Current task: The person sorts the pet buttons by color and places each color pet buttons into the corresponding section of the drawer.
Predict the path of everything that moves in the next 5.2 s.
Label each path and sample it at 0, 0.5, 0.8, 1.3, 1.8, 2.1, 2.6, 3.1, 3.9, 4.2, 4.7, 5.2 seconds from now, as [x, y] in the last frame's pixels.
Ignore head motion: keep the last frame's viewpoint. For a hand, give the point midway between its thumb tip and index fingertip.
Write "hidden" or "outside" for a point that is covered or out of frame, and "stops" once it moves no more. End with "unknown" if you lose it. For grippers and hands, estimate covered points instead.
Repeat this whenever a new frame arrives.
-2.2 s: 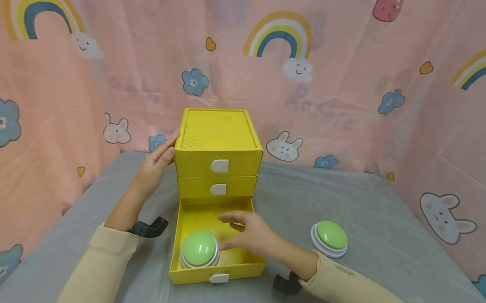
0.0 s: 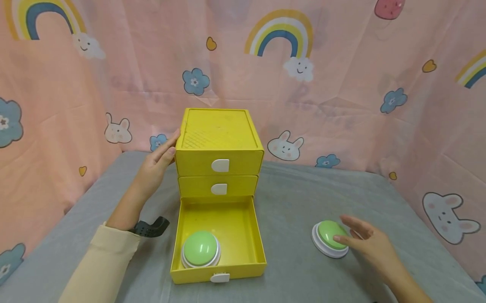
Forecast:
green pet button with white base: [330, 238] [330, 238] [330, 238] [330, 238] [331, 238] [331, 238] [319, 229] [291, 220] [258, 215] [250, 215] [235, 218] [231, 219]
right hand: [343, 224] [345, 227] [344, 230] [342, 230] [339, 231] [339, 231] [328, 223] [300, 215] [268, 209] [260, 209] [246, 212] [240, 215]

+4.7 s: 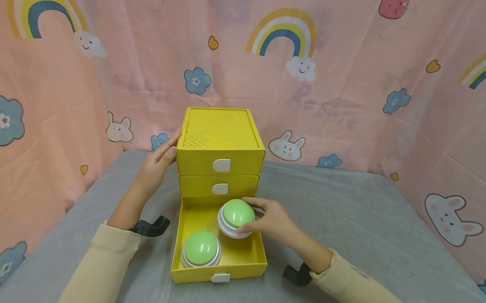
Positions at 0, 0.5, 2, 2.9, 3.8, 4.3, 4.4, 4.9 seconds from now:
right hand: [247, 212] [241, 215] [246, 222] [246, 270] [238, 289] [233, 287] [234, 285] [230, 279]

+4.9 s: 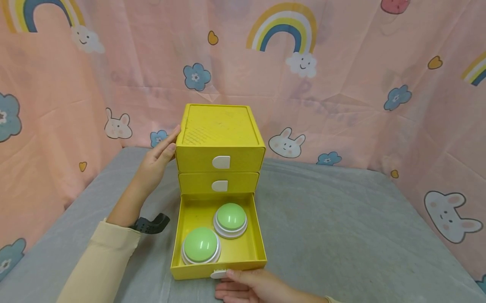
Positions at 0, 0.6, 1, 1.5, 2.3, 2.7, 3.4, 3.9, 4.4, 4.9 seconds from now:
yellow drawer with white handle: [219, 237] [218, 236] [218, 234] [218, 229] [218, 222] [217, 218] [217, 213] [217, 210] [217, 208] [217, 206]
right hand: [230, 276] [229, 275] [229, 266] [229, 254] [228, 236] [228, 229] [228, 219] [228, 214] [228, 209] [228, 206]

